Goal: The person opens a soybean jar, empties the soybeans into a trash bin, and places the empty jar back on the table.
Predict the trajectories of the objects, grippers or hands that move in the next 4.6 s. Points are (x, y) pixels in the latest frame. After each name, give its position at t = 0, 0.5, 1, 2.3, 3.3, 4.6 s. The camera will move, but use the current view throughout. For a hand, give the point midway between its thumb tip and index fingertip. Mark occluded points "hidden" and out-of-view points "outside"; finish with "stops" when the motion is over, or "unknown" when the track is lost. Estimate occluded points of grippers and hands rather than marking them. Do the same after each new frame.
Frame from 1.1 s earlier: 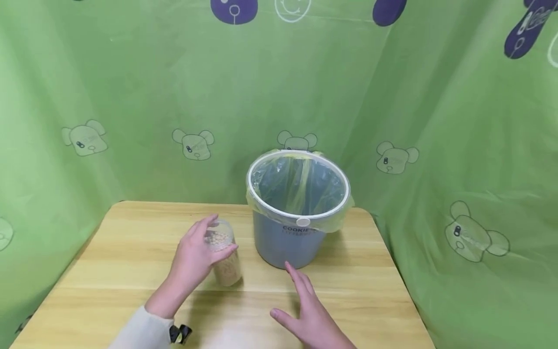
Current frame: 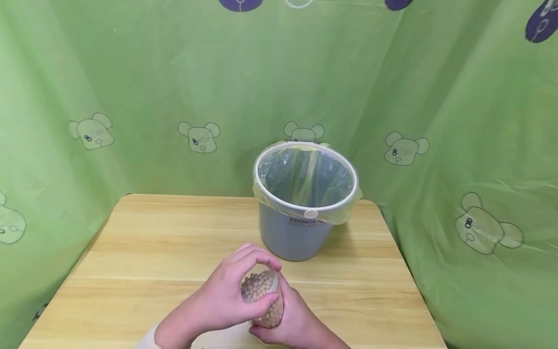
clear plastic soybean jar: (264, 299) (265, 286) (261, 295) (265, 291) (264, 290) (267, 284)
clear round jar lid: (258, 281) (254, 268) (248, 280) (250, 275) (250, 274) (209, 248)
left hand: (291, 280) (287, 256) (273, 279) (277, 269) (279, 268) (231, 242)
right hand: (268, 297) (275, 284) (269, 293) (273, 291) (273, 290) (278, 286)

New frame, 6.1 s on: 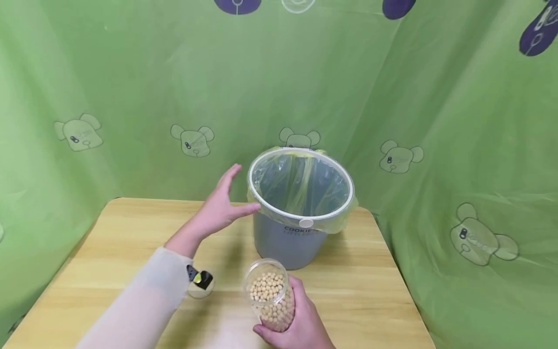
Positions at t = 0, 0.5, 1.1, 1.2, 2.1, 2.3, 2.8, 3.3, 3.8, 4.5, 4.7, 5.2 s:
clear plastic soybean jar: (272, 297) (310, 284) (369, 231) (369, 219) (363, 193) (364, 192) (364, 189) (359, 185) (356, 184) stops
left hand: (263, 184) (280, 180) stops
right hand: (279, 298) (315, 284) (380, 235) (380, 224) (382, 199) (383, 197) (382, 193) (378, 190) stops

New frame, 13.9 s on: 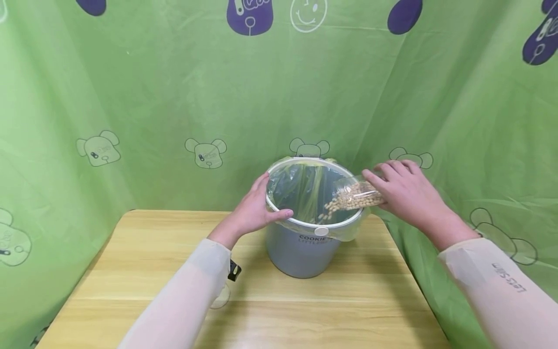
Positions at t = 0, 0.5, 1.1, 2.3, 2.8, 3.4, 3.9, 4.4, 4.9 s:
right hand: (383, 191) (381, 190) (380, 190) (378, 190) (377, 186) (376, 185) (376, 184) (378, 180) (380, 177)

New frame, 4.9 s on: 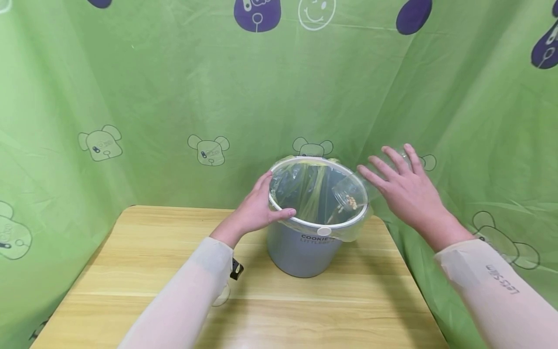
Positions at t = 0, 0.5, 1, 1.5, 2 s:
clear plastic soybean jar: (365, 183) (365, 182) (366, 182) (377, 179) (352, 271)
right hand: (385, 178) (386, 176) (385, 177) (391, 183) (362, 269)

